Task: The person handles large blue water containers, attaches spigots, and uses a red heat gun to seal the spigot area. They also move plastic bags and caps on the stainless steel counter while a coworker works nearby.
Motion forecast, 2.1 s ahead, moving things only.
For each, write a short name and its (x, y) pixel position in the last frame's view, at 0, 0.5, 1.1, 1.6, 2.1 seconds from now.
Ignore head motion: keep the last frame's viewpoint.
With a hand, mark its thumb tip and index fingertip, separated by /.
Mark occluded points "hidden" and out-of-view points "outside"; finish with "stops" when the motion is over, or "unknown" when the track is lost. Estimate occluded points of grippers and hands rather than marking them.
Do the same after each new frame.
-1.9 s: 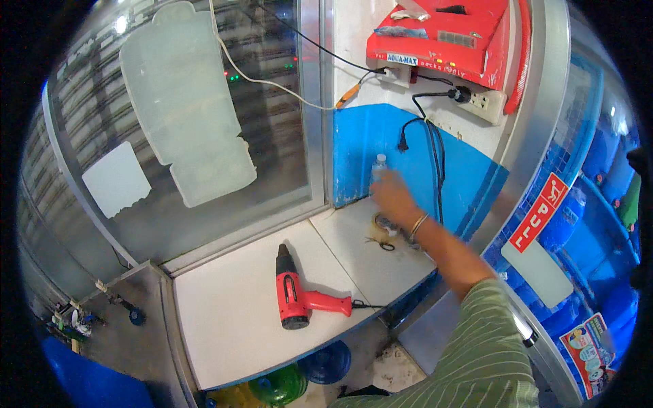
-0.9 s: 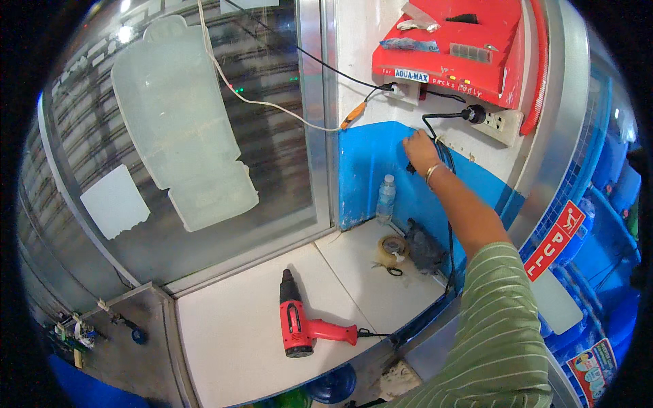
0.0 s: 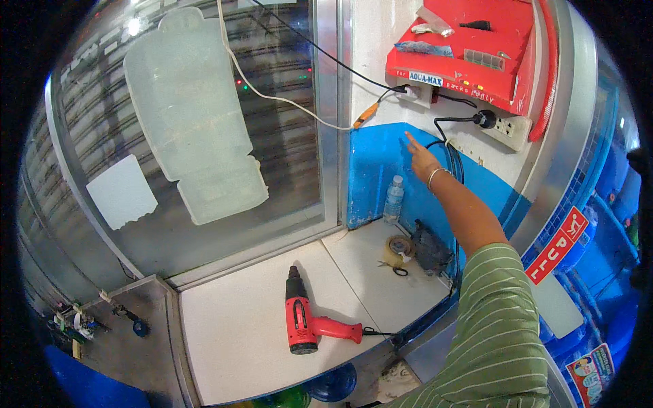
black power plug with cord: (421, 165) (416, 155) (409, 140) (396, 130) (404, 116)
right hand: (416, 165)/(415, 162) (403, 150)/(397, 142) (412, 148)/(410, 132) (399, 138)/(401, 126) (408, 129)/(405, 119)

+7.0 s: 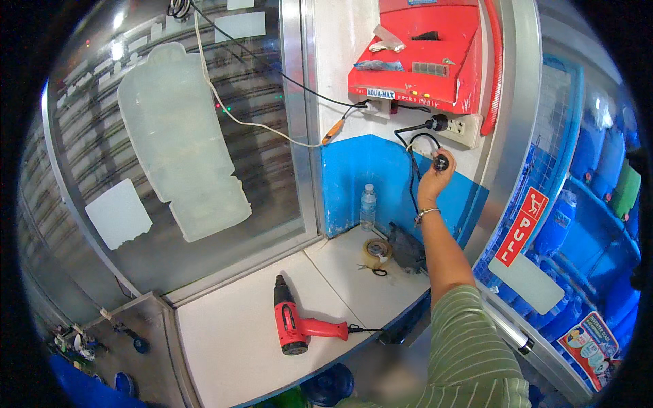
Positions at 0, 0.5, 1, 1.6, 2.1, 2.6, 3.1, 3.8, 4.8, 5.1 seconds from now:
red heat gun: (289, 323) (289, 323) (289, 323) (289, 323) (289, 323) (289, 323) (289, 323) (291, 321) outside outside
black power plug with cord: (441, 162) (452, 132) (450, 129) (454, 132) (443, 126) (453, 129) (449, 126) hidden hidden hidden
right hand: (434, 155)/(439, 150) (442, 146)/(443, 145) (442, 128)/(437, 134) (443, 129)/(441, 133) (438, 121)/(437, 125) (450, 125)/(445, 132) (450, 119)/(444, 120) (324, 332)/(307, 306) outside outside

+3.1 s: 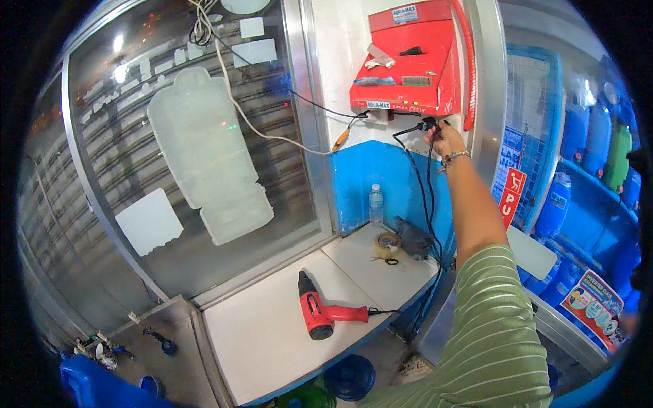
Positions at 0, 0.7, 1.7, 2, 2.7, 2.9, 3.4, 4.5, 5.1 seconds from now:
red heat gun: (313, 311) (316, 310) outside outside outside outside outside outside outside
right hand: (441, 119)/(436, 120) (346, 320)/(330, 297) outside outside outside outside outside outside outside

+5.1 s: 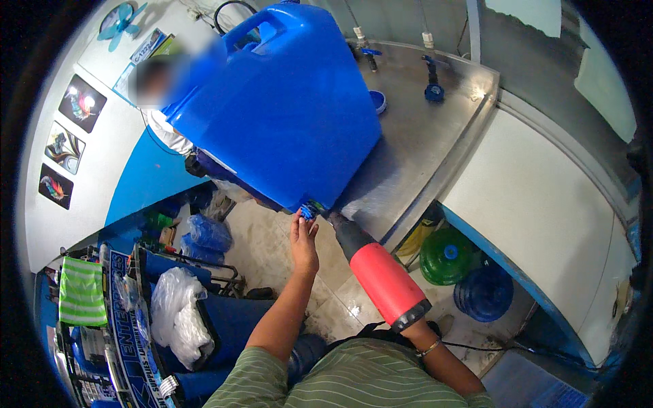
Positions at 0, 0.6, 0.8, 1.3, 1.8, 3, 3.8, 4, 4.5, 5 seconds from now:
red heat gun: (382, 276) (370, 280) (359, 281) (313, 294) (366, 297) (345, 294) (504, 357) (501, 357) (585, 331) (625, 276)
left hand: (299, 218)/(302, 209) (313, 227)/(318, 215) (313, 244)/(317, 234) (306, 255)/(307, 247) (336, 227)/(322, 213) (291, 235)/(282, 226) (304, 207)/(291, 197) (303, 213)/(285, 198) (300, 208)/(285, 195) (316, 205)/(297, 201)
right hand: (379, 316)/(382, 292) (382, 314)/(389, 288) (390, 327)/(395, 299) (374, 325)/(373, 297) (390, 329)/(397, 306) (361, 331)/(368, 299) (447, 356)/(454, 345) (458, 358)/(465, 347) (531, 347)/(545, 335) (595, 304)/(609, 291)

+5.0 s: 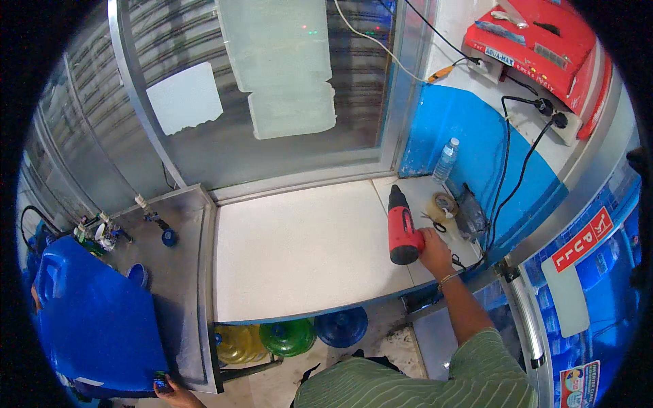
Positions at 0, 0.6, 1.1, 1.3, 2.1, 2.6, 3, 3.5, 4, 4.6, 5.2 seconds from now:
red heat gun: (402, 228) (411, 219) (412, 220) (403, 222) (396, 244) stops
large blue water container with blank white label: (97, 321) (97, 321) (97, 321) (97, 321) (97, 321) (97, 321) (97, 321) (104, 316) (124, 327) (122, 327) (114, 340)
left hand: (165, 374)/(154, 379) (165, 383)/(153, 380) (169, 379)/(158, 379) (172, 374)/(159, 378) (178, 365)/(167, 372) (198, 397)/(183, 400) (172, 393)/(156, 398) (149, 370)/(120, 351) (166, 389)/(141, 354) (170, 390)/(162, 382) (136, 369)/(129, 362)
right hand: (419, 251)/(422, 231) (425, 241)/(427, 222) (427, 241)/(427, 220) (428, 237)/(428, 217) (420, 225)/(424, 212) (411, 237)/(415, 226) (406, 246)/(411, 236) (161, 298)/(161, 276) (172, 344)/(171, 319) (162, 340)/(156, 303) (79, 391)/(58, 345)

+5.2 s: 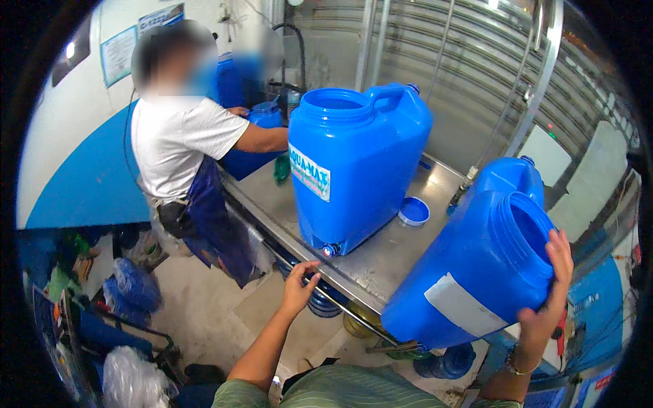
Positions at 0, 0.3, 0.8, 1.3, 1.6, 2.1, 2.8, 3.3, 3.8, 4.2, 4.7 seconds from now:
large blue water container with blank white label: (473, 265) (474, 266) (476, 250) (439, 220) (433, 214) (445, 224) (453, 235) (457, 246) (441, 272) stops
left hand: (319, 277)/(316, 264) (325, 278)/(326, 266) (369, 286)/(355, 253) (413, 297)/(377, 251) (406, 299)/(390, 252) (385, 316)/(380, 300) (392, 327)/(389, 315) (410, 338)/(406, 319) (288, 369)/(276, 358) outside/(160, 403) (137, 404)/(134, 402)
right hand: (521, 301)/(555, 248) (507, 298)/(552, 260) (498, 273)/(537, 243) (541, 169)/(538, 156) (521, 161)/(507, 161) (543, 193)/(533, 188) (538, 190)/(526, 185) (535, 188)/(532, 177) (448, 389)/(431, 378) (261, 388)/(253, 387) (219, 392)/(216, 384)

